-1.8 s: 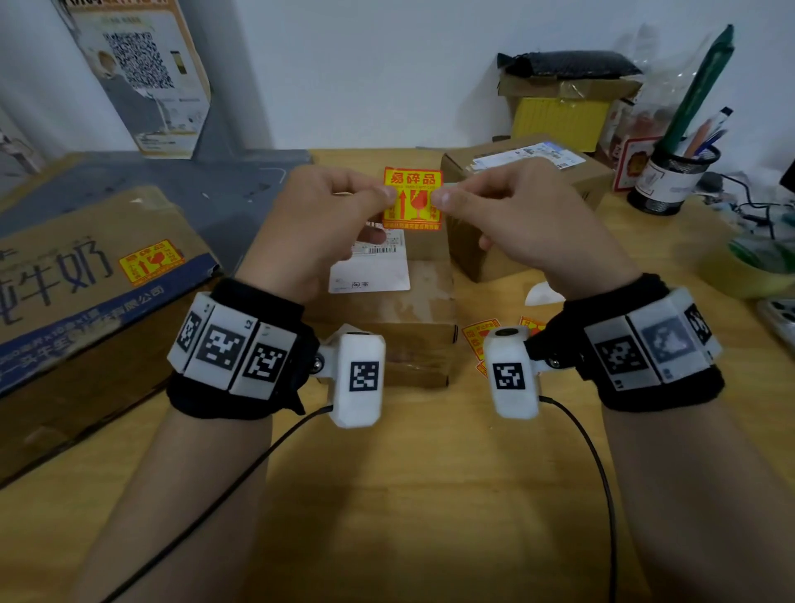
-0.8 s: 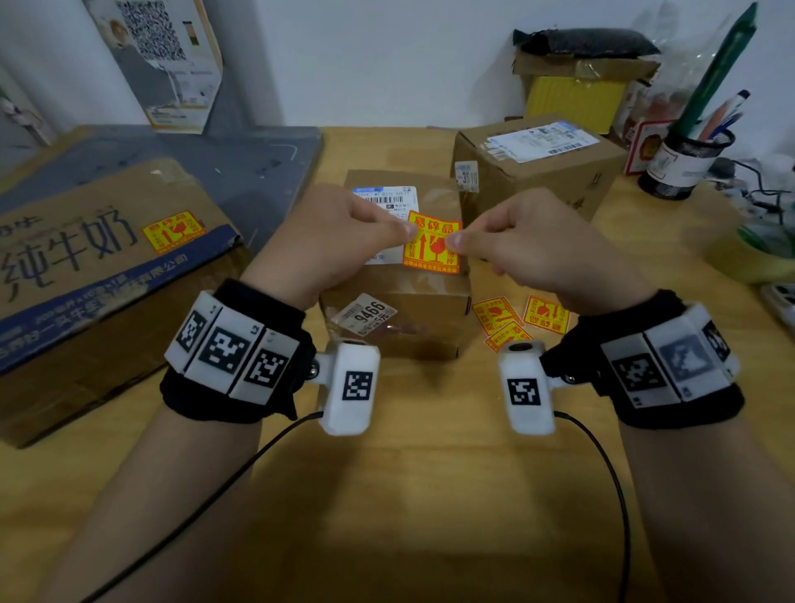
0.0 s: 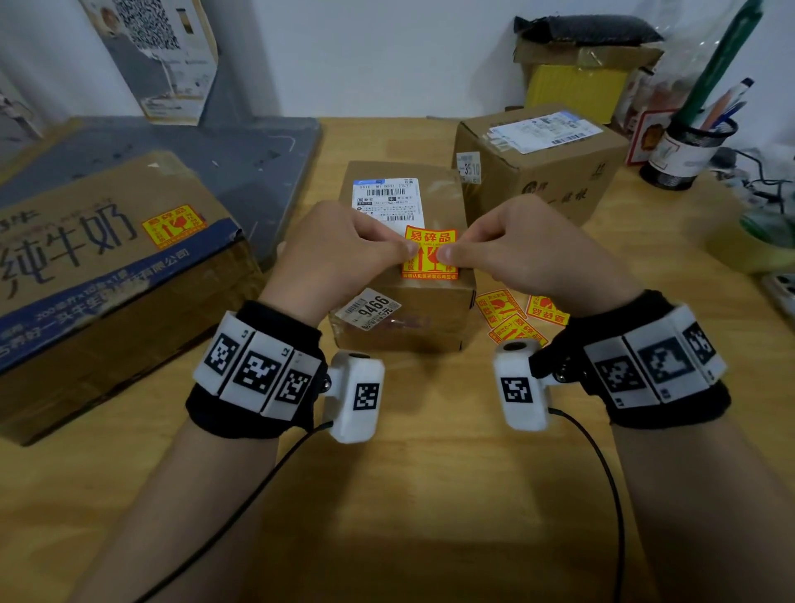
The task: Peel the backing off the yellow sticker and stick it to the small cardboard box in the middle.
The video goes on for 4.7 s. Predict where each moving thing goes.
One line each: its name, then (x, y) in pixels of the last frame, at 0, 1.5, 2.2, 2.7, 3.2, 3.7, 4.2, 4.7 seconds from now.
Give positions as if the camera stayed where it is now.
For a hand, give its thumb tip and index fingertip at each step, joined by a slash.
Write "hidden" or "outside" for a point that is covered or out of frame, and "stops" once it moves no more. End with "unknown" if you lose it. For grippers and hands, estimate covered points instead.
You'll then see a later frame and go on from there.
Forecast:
yellow fragile sticker: (430, 254) (431, 254) (424, 253) (422, 251) (428, 252) (428, 252) (370, 130) (370, 130)
left hand: (416, 241)/(413, 247) (396, 241)/(401, 219) (393, 246)/(407, 234) (390, 248)/(407, 236) (391, 247)/(406, 236) (390, 245)/(406, 236) (387, 241)/(407, 232) (346, 227)/(376, 198)
right hand: (433, 244)/(445, 263) (427, 220)/(416, 253) (425, 233)/(413, 257) (436, 240)/(409, 250) (450, 232)/(419, 248) (465, 225)/(436, 253) (472, 231)/(452, 274) (423, 274)/(423, 298)

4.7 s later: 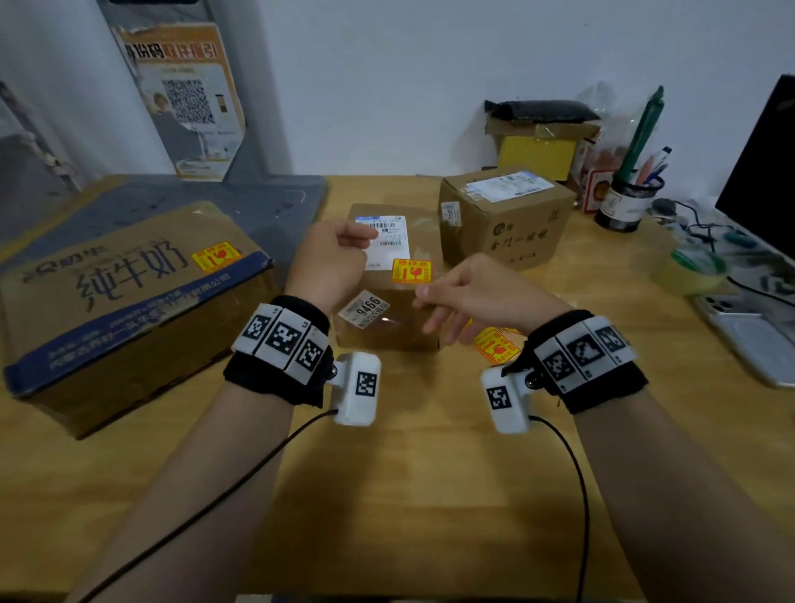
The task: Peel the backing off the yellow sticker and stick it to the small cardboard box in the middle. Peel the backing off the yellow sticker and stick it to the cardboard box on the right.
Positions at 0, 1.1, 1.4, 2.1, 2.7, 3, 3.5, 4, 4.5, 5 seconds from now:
small cardboard box labeled 9466: (391, 276) (375, 179) stops
medium cardboard box labeled 3510: (506, 218) (506, 212) (474, 199) (386, 269) (406, 257) stops
yellow fragile sticker: hidden (520, 322) (520, 322) (520, 322) (521, 323) (520, 322) (510, 299) (449, 210) (450, 211) (446, 197)
left hand: (355, 257)/(378, 234) (460, 174)/(456, 183) (432, 175)/(428, 189) (362, 232)/(353, 208) (448, 241)/(471, 232) (447, 237)/(468, 228) (448, 224)/(468, 218) (425, 183)/(431, 196) (425, 187)/(431, 208) (427, 164)/(438, 175)
right hand: (415, 289)/(416, 310) (520, 211)/(519, 226) (516, 196)/(505, 228) (468, 248)/(470, 282) (514, 333)/(536, 319) (511, 334)/(532, 323) (502, 297)/(520, 302) (458, 203)/(457, 215) (458, 200)/(458, 215) (451, 179)/(463, 175)

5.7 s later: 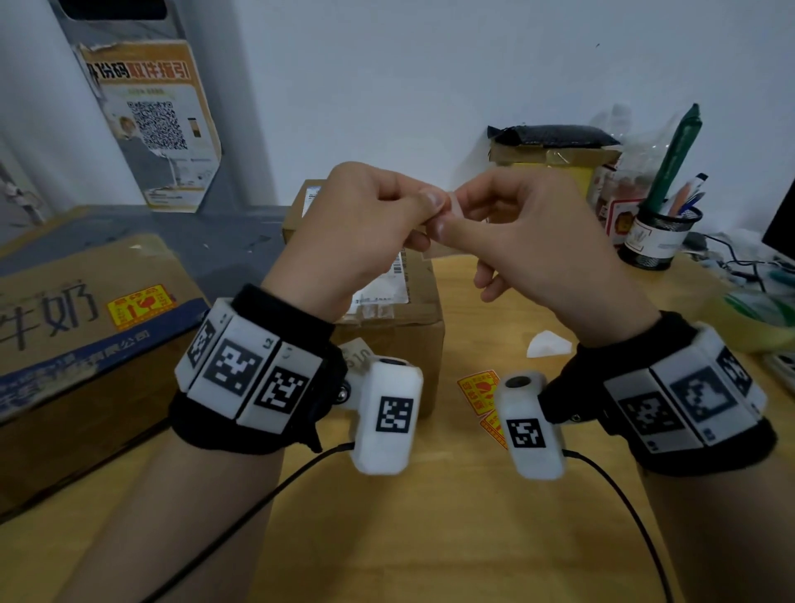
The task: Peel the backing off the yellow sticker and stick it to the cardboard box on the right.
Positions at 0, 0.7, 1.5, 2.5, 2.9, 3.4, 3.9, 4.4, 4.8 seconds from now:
yellow fragile sticker: (445, 214) (446, 215) (443, 217) (443, 215) (441, 217) (439, 223) (458, 223) (515, 202) (496, 183)
translucent white sticker backing: hidden hidden hidden hidden hidden hidden (436, 200) (416, 180) (493, 378)
left hand: (428, 195)/(452, 219) (442, 179)/(446, 205) (437, 183)/(444, 199) (436, 182)/(448, 199) (437, 188)/(452, 197) (433, 195)/(453, 208) (441, 207)/(457, 232) (400, 185)/(414, 215) (463, 243)/(472, 207)
right hand: (432, 219)/(444, 219) (449, 216)/(432, 203) (446, 220)/(427, 213) (447, 227)/(430, 216) (446, 231)/(430, 223) (441, 208)/(423, 221) (466, 205)/(452, 224) (545, 191)/(531, 215) (536, 177)/(541, 135)

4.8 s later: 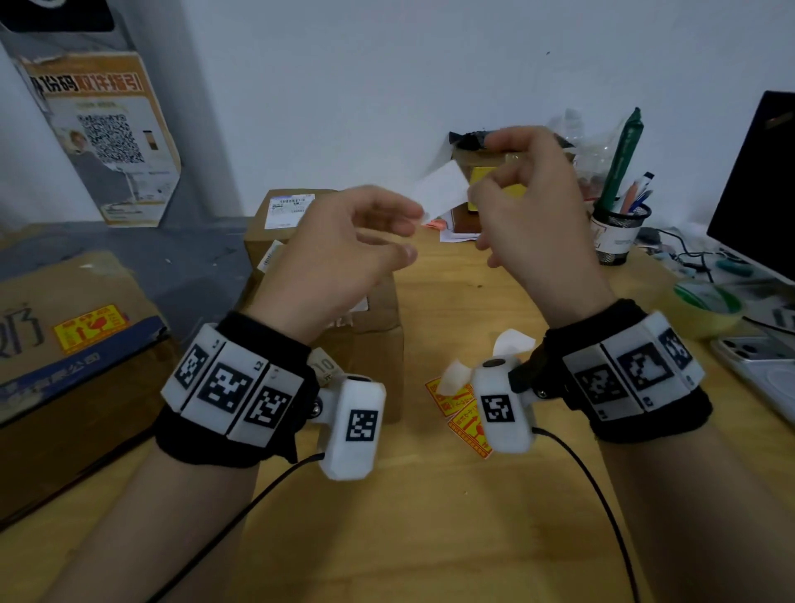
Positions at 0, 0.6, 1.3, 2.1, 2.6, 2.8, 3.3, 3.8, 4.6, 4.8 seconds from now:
yellow fragile sticker: (441, 190) (374, 214) (352, 256) (346, 300) (347, 301) (346, 301) (344, 301) (345, 308) stops
left hand: (416, 249)/(422, 214) (372, 214)/(384, 208) (340, 236)/(339, 251) (347, 286)/(330, 287) (347, 291)/(330, 289) (348, 298)/(334, 296) (346, 304)/(333, 299) (313, 244)/(318, 279) (319, 204)/(342, 254) (326, 209)/(345, 255)
right hand: (482, 183)/(484, 143) (417, 195)/(407, 206) (376, 245)/(382, 269) (357, 282)/(380, 307) (357, 286)/(378, 309) (353, 295)/(378, 310) (344, 301)/(381, 308) (367, 216)/(349, 279) (348, 259)/(319, 309) (345, 263)/(316, 304)

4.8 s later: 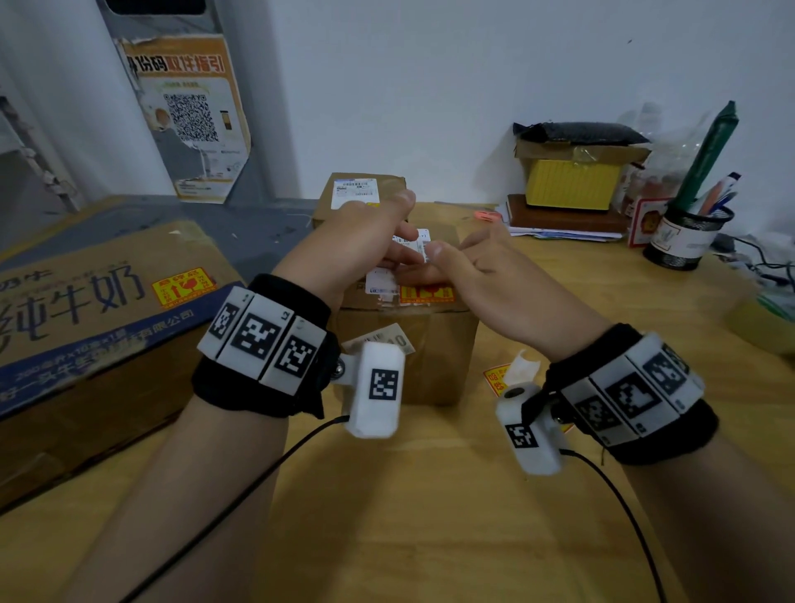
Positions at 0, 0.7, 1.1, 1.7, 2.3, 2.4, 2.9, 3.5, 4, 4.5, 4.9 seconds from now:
medium cardboard box labeled 3510: (402, 313) (402, 313) (402, 313) (402, 313) (399, 316) (401, 317) (466, 277) (481, 251) stops
yellow fragile sticker: (426, 291) (427, 290) (426, 290) (425, 289) (494, 238) stops
large milk carton box with blue stripe: (102, 346) (102, 346) (102, 346) (102, 346) (102, 346) (102, 346) (102, 346) (102, 346) (129, 334) (155, 329) (184, 329)
left hand: (411, 188)/(421, 236) (423, 198)/(424, 242) (419, 234)/(425, 245) (425, 226)/(426, 244) (364, 276)/(363, 240) (367, 285)/(365, 245) (431, 242)/(430, 226) (346, 248)/(362, 228) (128, 308)/(153, 279) (119, 342)/(115, 346) (122, 361)/(78, 358)
right hand: (427, 242)/(393, 281) (456, 237)/(426, 285) (475, 233)/(442, 283) (468, 235)/(444, 287) (452, 286)/(462, 284) (454, 291)/(465, 298) (516, 256)/(530, 256) (400, 273)/(389, 287) (199, 301)/(205, 288) (188, 312)/(203, 304) (233, 323)/(239, 319)

